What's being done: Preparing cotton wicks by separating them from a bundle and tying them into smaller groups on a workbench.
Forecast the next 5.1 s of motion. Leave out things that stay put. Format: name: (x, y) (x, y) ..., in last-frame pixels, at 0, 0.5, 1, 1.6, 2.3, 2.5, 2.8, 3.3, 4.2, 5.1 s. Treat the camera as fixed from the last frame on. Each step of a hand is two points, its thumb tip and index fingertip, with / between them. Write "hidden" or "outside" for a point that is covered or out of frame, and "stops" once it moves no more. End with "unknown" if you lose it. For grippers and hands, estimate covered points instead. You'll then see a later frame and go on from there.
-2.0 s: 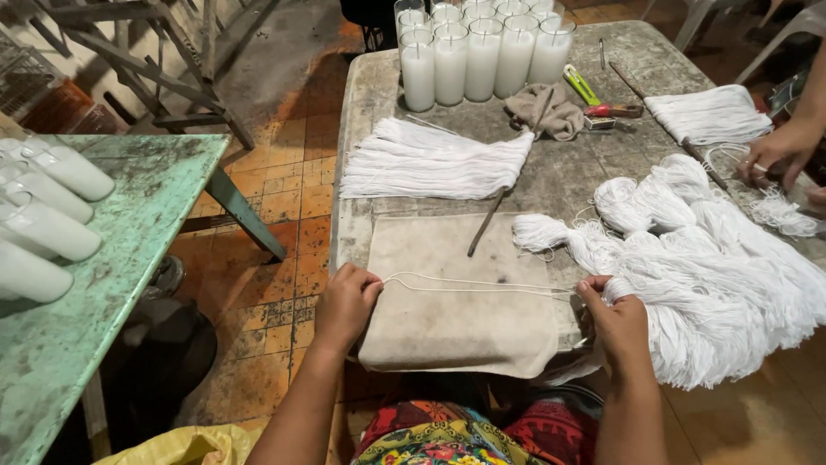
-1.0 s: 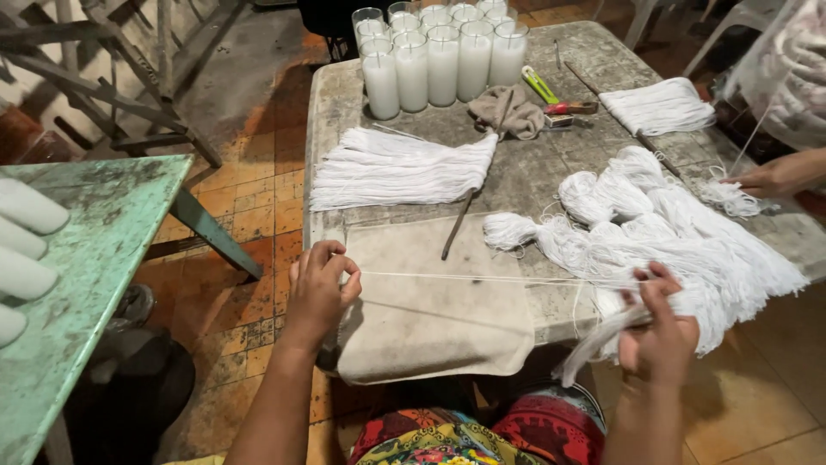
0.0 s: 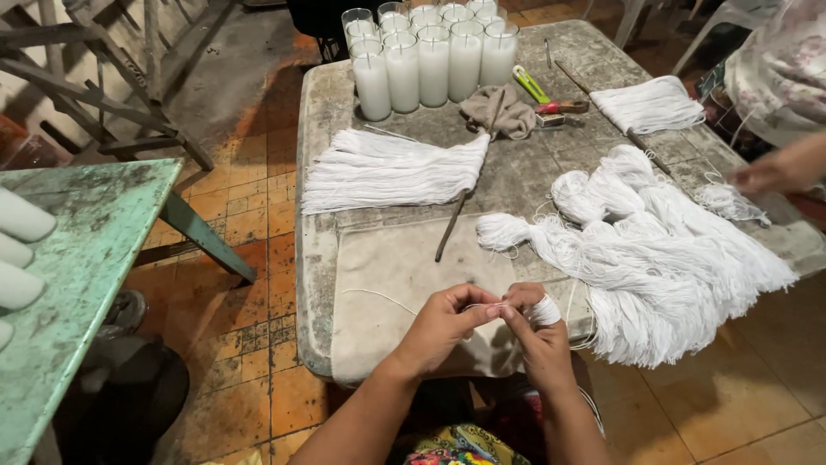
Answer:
small bunch of looped white wicks: (543, 311) (609, 305) (539, 321) (517, 330) (545, 325) (545, 324) (550, 330) (516, 339) (541, 249) (509, 285)
white cotton wick strands: (403, 306) (447, 317) (423, 317) (408, 318) (391, 343) (393, 339) (394, 338) (392, 337) hidden hidden
left hand: (498, 308)/(498, 307) (302, 287)/(306, 282) (506, 309)/(523, 292) (507, 323)/(504, 324) (496, 319)/(492, 312) (498, 320)/(496, 319) (497, 316)/(494, 317) (497, 316)/(499, 310) (501, 262)/(498, 259) (477, 267)/(470, 263)
right hand: (507, 309)/(508, 311) (564, 295)/(567, 295) (508, 312)/(512, 308) (505, 315)/(497, 322) (512, 311)/(507, 313) (505, 313)/(508, 312) (505, 315)/(504, 314) (490, 365)/(476, 318) (514, 258)/(526, 214) (472, 291)/(475, 266)

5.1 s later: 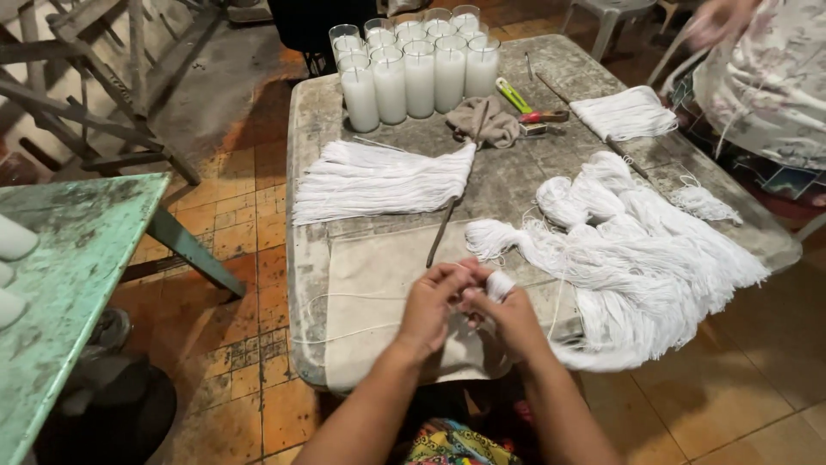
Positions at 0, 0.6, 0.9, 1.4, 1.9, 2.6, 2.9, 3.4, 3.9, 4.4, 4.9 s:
small bunch of looped white wicks: (499, 287) (552, 308) (545, 310) (542, 312) (548, 315) (503, 324) (521, 316) (479, 349) (511, 320) (499, 342) (510, 341)
white cotton wick strands: (381, 310) (452, 285) (449, 288) (443, 276) (450, 276) (400, 301) (396, 301) (390, 301) (389, 313) (391, 317) (394, 319)
left hand: (468, 269)/(462, 266) (333, 272)/(330, 263) (367, 313)/(365, 305) (369, 297)/(365, 298) (365, 281)/(361, 280) (477, 310)/(485, 294) (474, 317)/(476, 312) (473, 312)/(474, 307) (478, 321)/(477, 315) (474, 314)/(472, 313) (494, 320)/(498, 318)
right hand: (464, 293)/(466, 270) (578, 260)/(572, 261) (575, 262)/(568, 261) (568, 265)/(563, 263) (573, 270)/(571, 271) (475, 315)/(482, 313) (481, 312)/(482, 315) (472, 316)/(468, 314) (488, 309)/(483, 312) (505, 303)/(501, 312) (487, 369)/(491, 336)

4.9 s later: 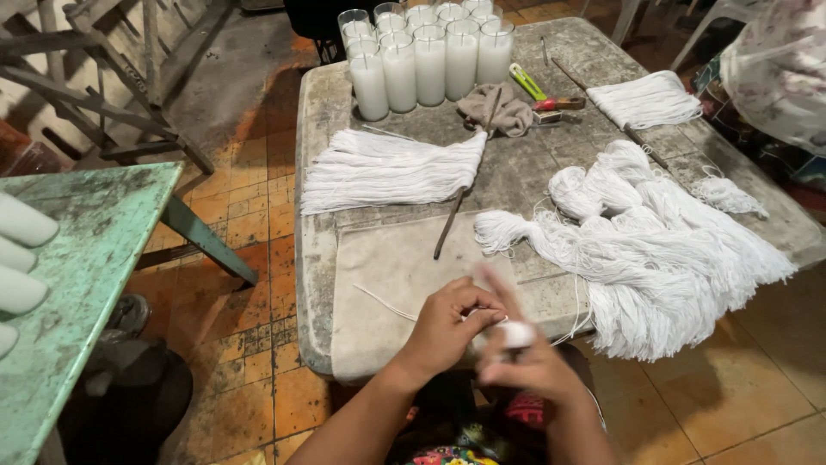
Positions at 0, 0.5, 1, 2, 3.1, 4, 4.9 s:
small bunch of looped white wicks: (516, 336) (699, 289) (536, 238) (513, 285) (559, 296) (577, 300) (535, 311)
white cotton wick strands: hidden hidden hidden (389, 295) (462, 266) (463, 243) (401, 292)
left hand: (500, 314)/(504, 312) (487, 240)/(486, 244) (500, 235)/(495, 236) (475, 260)/(467, 262) (371, 305)/(366, 301) (367, 248)/(361, 246) (486, 309)/(486, 303)
right hand: (491, 364)/(497, 330) (723, 273)/(713, 251) (526, 236)/(525, 202) (478, 284)/(477, 270) (588, 238)/(582, 232) (608, 249)/(609, 247) (490, 307)/(491, 305)

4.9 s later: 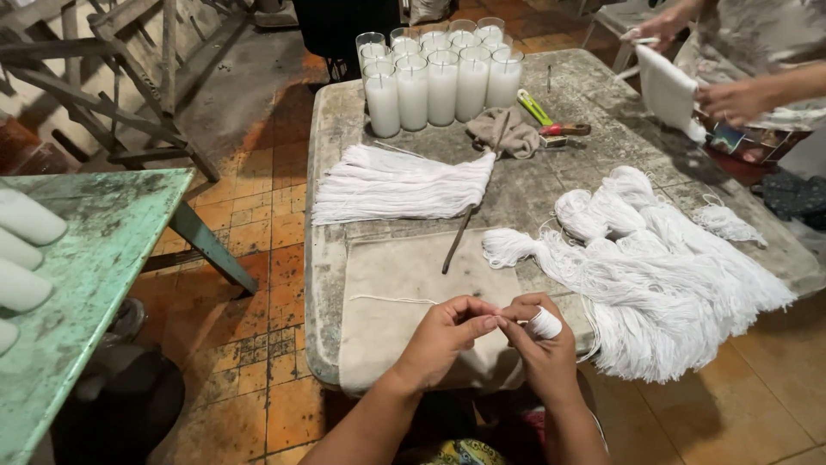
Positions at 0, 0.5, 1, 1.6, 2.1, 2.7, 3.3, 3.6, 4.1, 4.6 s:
small bunch of looped white wicks: (545, 324) (500, 351) (535, 321) (543, 319) (513, 338) (782, 316) (537, 250) (539, 249) (551, 248) (563, 241)
white cotton wick strands: (413, 301) (408, 301) (398, 310) (398, 325) (402, 325) hidden hidden hidden hidden hidden
left hand: (496, 320)/(495, 315) (499, 329)/(499, 325) (490, 320)/(490, 315) (492, 317)/(489, 317) (506, 311)/(508, 311) (502, 262)/(505, 263) (502, 255)/(500, 246) (507, 257)/(504, 247) (507, 253)/(509, 248) (466, 212)/(466, 214)
right hand: (500, 318)/(501, 316) (486, 327)/(483, 317) (504, 315)/(499, 319) (511, 312)/(506, 315) (489, 361)/(489, 359) (814, 340)/(823, 298) (514, 258)/(517, 249) (520, 255)/(522, 248) (527, 248)/(527, 246) (548, 234)/(562, 209)

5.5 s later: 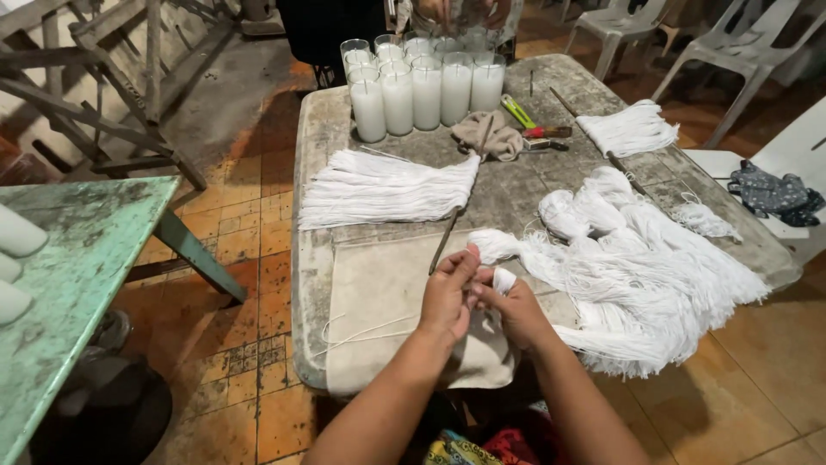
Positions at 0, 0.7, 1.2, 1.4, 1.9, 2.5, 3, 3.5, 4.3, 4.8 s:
small bunch of looped white wicks: (505, 282) (542, 308) (543, 312) (543, 313) (551, 311) (553, 346) (521, 321) (499, 324) (520, 324) (530, 331)
white cotton wick strands: (381, 329) (450, 307) (450, 307) (455, 305) (449, 295) (430, 322) (385, 314) (377, 320) (383, 328) (385, 328)
left hand: (470, 252)/(465, 255) (320, 272)/(320, 265) (356, 314)/(352, 313) (366, 316)/(362, 314) (358, 310)/(351, 311) (408, 276)/(422, 273) (472, 325)/(474, 323) (474, 316)/(472, 315) stops
right hand: (472, 285)/(470, 276) (557, 239)/(551, 239) (559, 240)/(553, 240) (558, 240)/(552, 240) (580, 244)/(574, 244) (477, 320)/(484, 313) (480, 322)/(485, 324) (474, 317)/(471, 316) (481, 320)/(487, 318) (491, 331)/(492, 332)

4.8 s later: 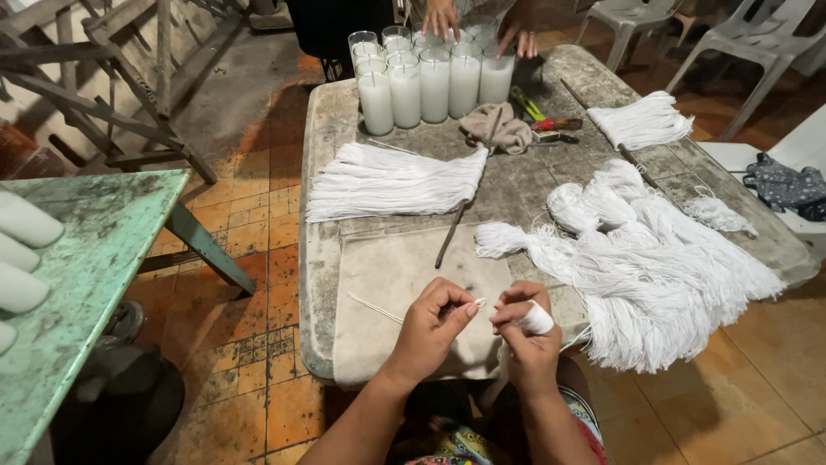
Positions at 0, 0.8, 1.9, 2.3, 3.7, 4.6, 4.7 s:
small bunch of looped white wicks: (534, 319) (511, 323) (662, 341) (608, 254) (531, 238) (552, 237) (538, 238)
left hand: (475, 306)/(473, 307) (475, 311)/(472, 312) (492, 310)/(500, 305) (495, 241)/(493, 236) (479, 223)/(481, 226) (334, 193)/(351, 176) (440, 221)/(439, 208)
right hand: (496, 319)/(496, 320) (508, 303)/(506, 310) (825, 335)/outside (552, 214)/(549, 214) (501, 241)/(506, 222) (517, 233)/(516, 225) (513, 239)/(506, 230)

